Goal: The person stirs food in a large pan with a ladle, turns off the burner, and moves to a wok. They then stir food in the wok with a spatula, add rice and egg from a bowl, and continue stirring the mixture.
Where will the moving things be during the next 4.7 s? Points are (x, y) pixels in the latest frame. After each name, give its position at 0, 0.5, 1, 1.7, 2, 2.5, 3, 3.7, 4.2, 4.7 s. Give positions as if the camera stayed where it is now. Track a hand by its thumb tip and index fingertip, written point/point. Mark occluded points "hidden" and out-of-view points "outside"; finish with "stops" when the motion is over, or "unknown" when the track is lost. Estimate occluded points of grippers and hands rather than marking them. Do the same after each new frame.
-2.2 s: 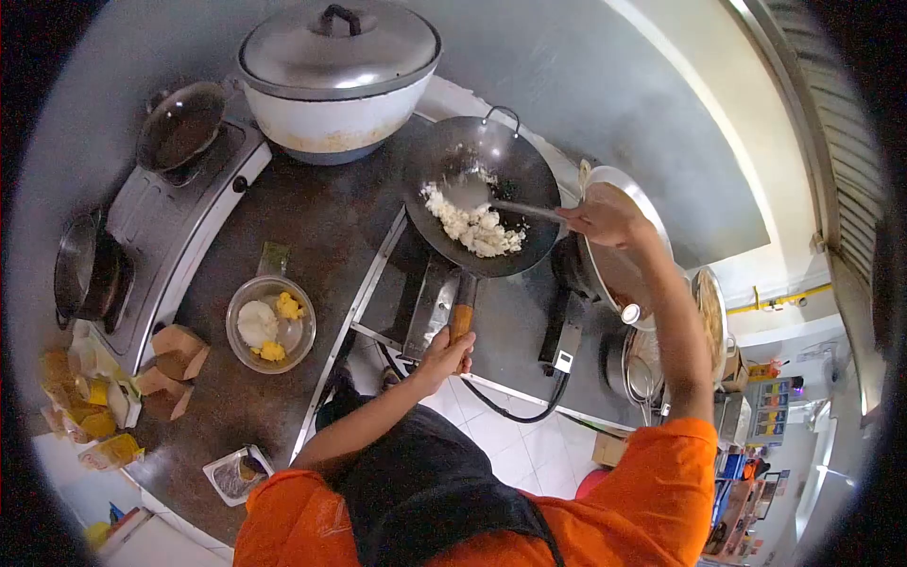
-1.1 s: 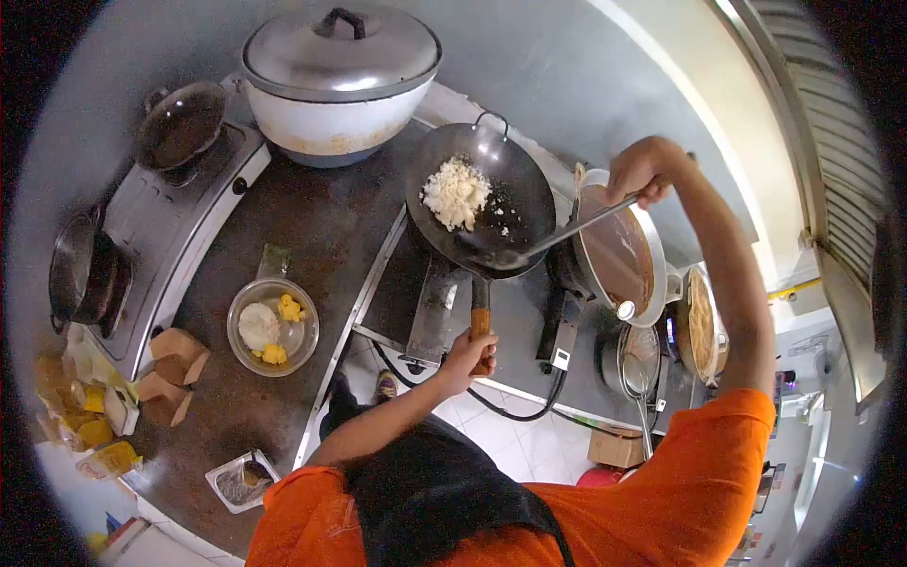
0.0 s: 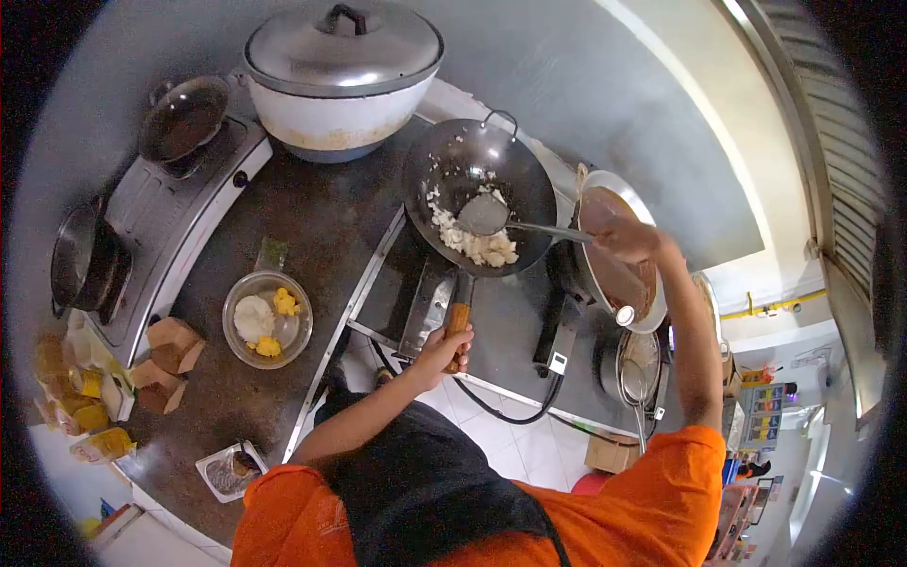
long metal spatula with wooden grip: (550, 230) (569, 225) (571, 221) (535, 199) (536, 181) (557, 225) (567, 210) (586, 213) (549, 163) (591, 155)
heap of chopped white food: (478, 238) (462, 213) (462, 204) (456, 172) (459, 194) (464, 204) (458, 202) (460, 198) (454, 193) (461, 202)
left hand: (471, 335)/(469, 332) (471, 333)/(469, 331) (471, 335)/(467, 336) (472, 333)/(466, 338) (474, 332)/(468, 337) (473, 334)/(470, 334) (474, 334)/(469, 337) (470, 337)/(466, 339) (441, 324)/(439, 328) (476, 336)/(469, 339)
right hand: (601, 248)/(586, 236) (611, 223)/(629, 229) (607, 208)/(632, 213) (576, 231)/(571, 222) (579, 216)/(578, 205) (604, 224)/(603, 231) (601, 207)/(624, 215) (614, 206)/(631, 212) (590, 181)/(584, 171) (615, 157)/(618, 147)

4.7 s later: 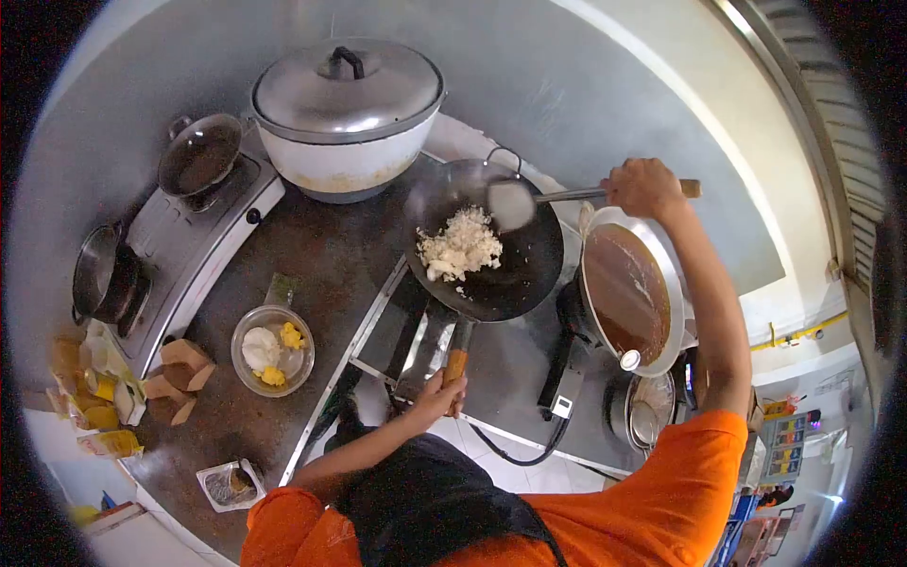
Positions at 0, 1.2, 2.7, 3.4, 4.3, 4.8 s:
long metal spatula with wooden grip: (584, 194) (500, 298) (489, 350) (489, 350) (497, 318) (546, 268)
heap of chopped white food: (461, 245) (460, 226) stops
left hand: (466, 381)/(460, 383) (418, 412)/(425, 409) (210, 490)/(187, 499) (226, 486)/(208, 481) (209, 432)/(190, 419) (473, 388)/(467, 393)
right hand: (609, 195)/(615, 184) (529, 333)/(540, 328) (237, 457)/(241, 445) (258, 471)/(257, 465) (480, 357)/(502, 345) (566, 305)/(559, 282)

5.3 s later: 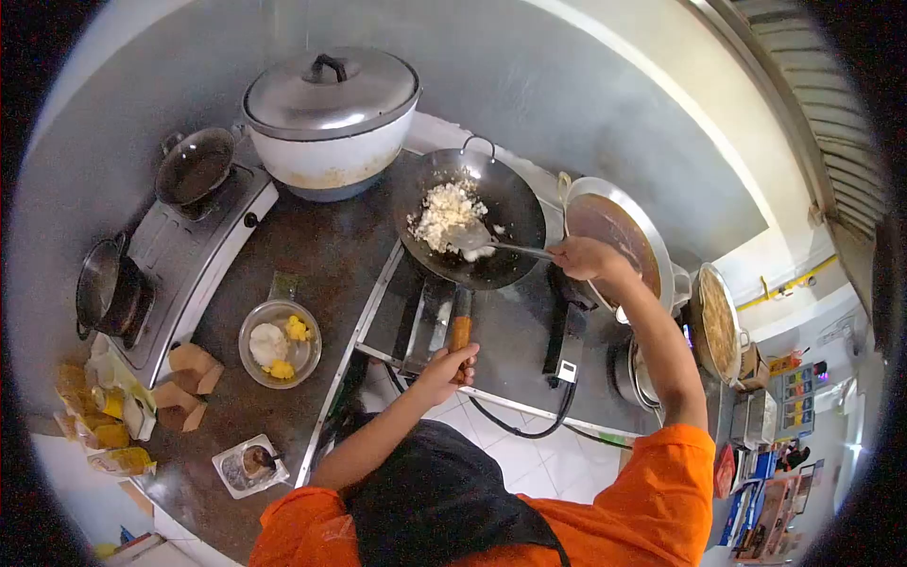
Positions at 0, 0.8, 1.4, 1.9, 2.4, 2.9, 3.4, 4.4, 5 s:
long metal spatula with wooden grip: (530, 251) (532, 242) (546, 252) (547, 238) (525, 219) (523, 217) (533, 251) (560, 238) (555, 224)
heap of chopped white food: (446, 214) (450, 220) (447, 221) (443, 220) (455, 229) (461, 234) (457, 237) (449, 228) (439, 219)
left hand: (475, 349)/(469, 357) (469, 345)/(464, 354) (467, 345)/(462, 354) (465, 346)/(461, 353) (461, 344)/(458, 352) stops
right hand: (559, 260)/(554, 255) (557, 253)/(545, 246) (571, 244)/(567, 242) (572, 231)/(575, 238) (536, 231)/(522, 225) (546, 234)/(548, 233) (557, 243)/(554, 243) (573, 223)/(592, 225) (567, 207)/(591, 204)

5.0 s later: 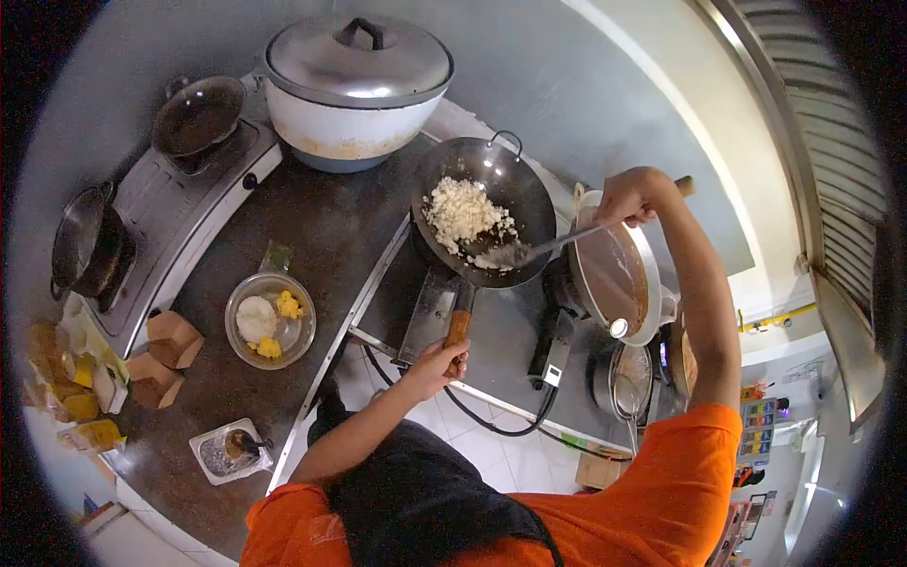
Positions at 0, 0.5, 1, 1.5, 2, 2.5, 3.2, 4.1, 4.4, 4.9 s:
long metal spatula with wooden grip: (575, 237) (540, 227) (561, 242) (532, 217) (534, 223) (571, 234) (548, 238) (540, 230) (555, 226) (575, 229)
heap of chopped white food: (462, 213) (459, 202) (450, 199) (451, 201) (459, 230) (449, 230) (439, 227) (484, 206) (488, 205) (474, 194)
left hand: (466, 343)/(465, 349) (447, 341)/(454, 355) (416, 389)/(407, 395) (416, 382)/(408, 387) (412, 376)/(408, 390) (405, 378)/(409, 386) (415, 366)/(431, 386) (479, 338)/(471, 342) (476, 337)/(473, 335) (476, 339)/(473, 333)
right hand: (599, 227)/(621, 228) (573, 227)/(584, 235) (587, 229)/(594, 233) (571, 233)/(562, 225) (569, 243)/(563, 233) (603, 223)/(604, 224) (574, 223)/(578, 228) (575, 233)/(591, 244) (585, 231)/(595, 233) (588, 227)/(590, 225)

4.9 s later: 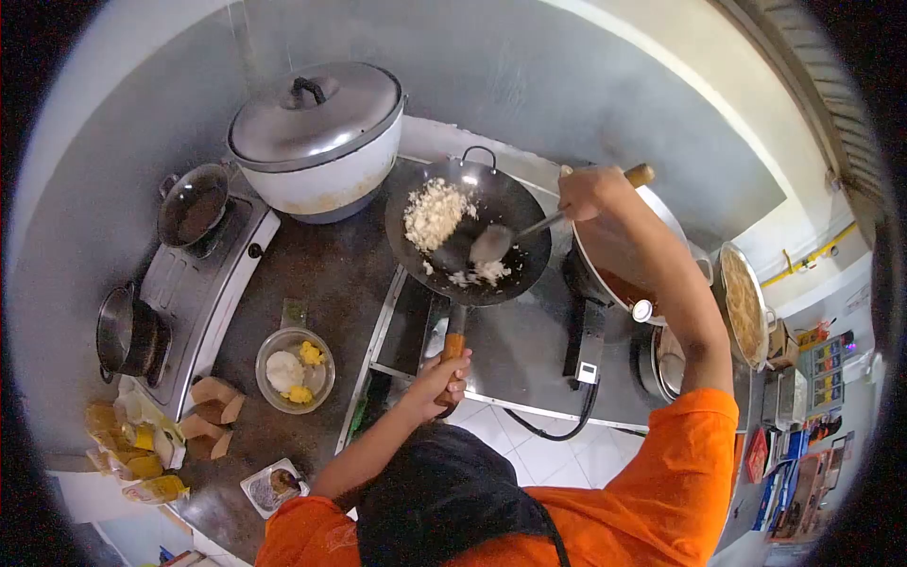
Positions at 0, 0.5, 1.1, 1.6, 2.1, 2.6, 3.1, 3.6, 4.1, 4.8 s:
long metal spatula with wooden grip: (553, 220) (533, 220) (531, 224) (512, 216) (539, 237) (522, 187) (509, 163) (549, 172) (544, 228) (524, 223)
heap of chopped white food: (437, 215) (450, 239) (455, 238) (427, 216) (428, 220) (443, 224) (461, 232) (453, 235) (430, 234) (429, 218)
left hand: (468, 359)/(468, 353) (471, 359)/(473, 354) (480, 357)/(478, 357) (472, 357)/(469, 359) (447, 354)/(445, 357) (454, 358)/(454, 356) (471, 361)/(469, 357) (472, 360)/(471, 356) (458, 354)/(457, 355) (458, 356)/(455, 359)
right hand: (564, 214)/(569, 210) (556, 218)/(562, 216) (561, 204)/(565, 203) (540, 207)/(565, 202) (556, 223)/(573, 214) (557, 182)/(556, 181) (548, 156)/(550, 158) (571, 159)/(568, 151) (571, 206)/(585, 203) (549, 224)/(553, 221)

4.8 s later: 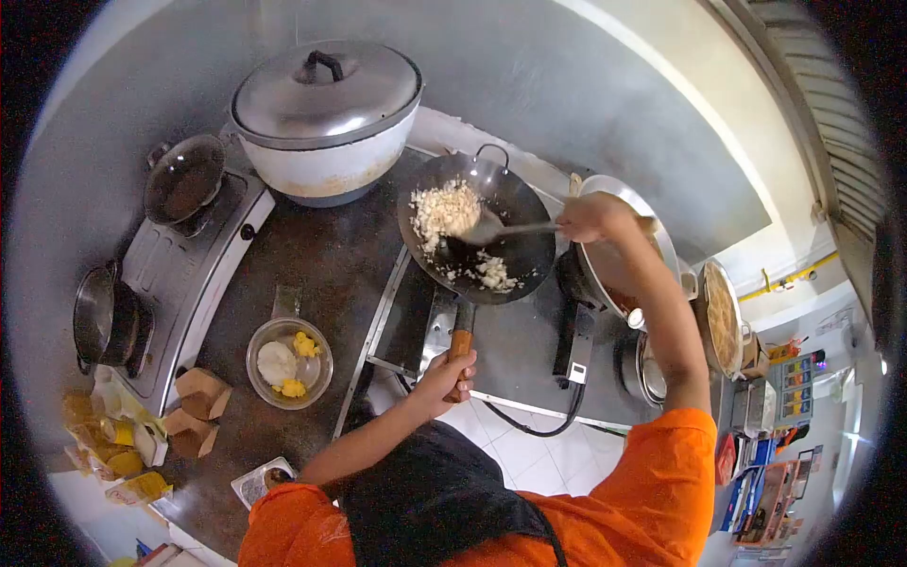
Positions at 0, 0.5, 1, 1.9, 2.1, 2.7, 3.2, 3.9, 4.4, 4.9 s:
long metal spatula with wooden grip: (541, 228) (556, 233) (548, 228) (573, 238) (539, 227) (581, 253) (537, 225) (544, 251) (537, 261) (545, 267)
heap of chopped white food: (446, 214) (449, 222) (458, 226) (460, 220) (454, 218) (461, 217) (450, 217) (465, 247) (459, 242) (459, 241)
right hand: (567, 232)/(569, 229) (571, 223)/(575, 223) (575, 221)/(577, 221) (587, 222)/(608, 218) (568, 222)/(585, 226) (599, 240)/(618, 239) (570, 241)/(570, 233) (575, 258)/(568, 249) (573, 270)/(566, 266) (579, 276)/(570, 267)

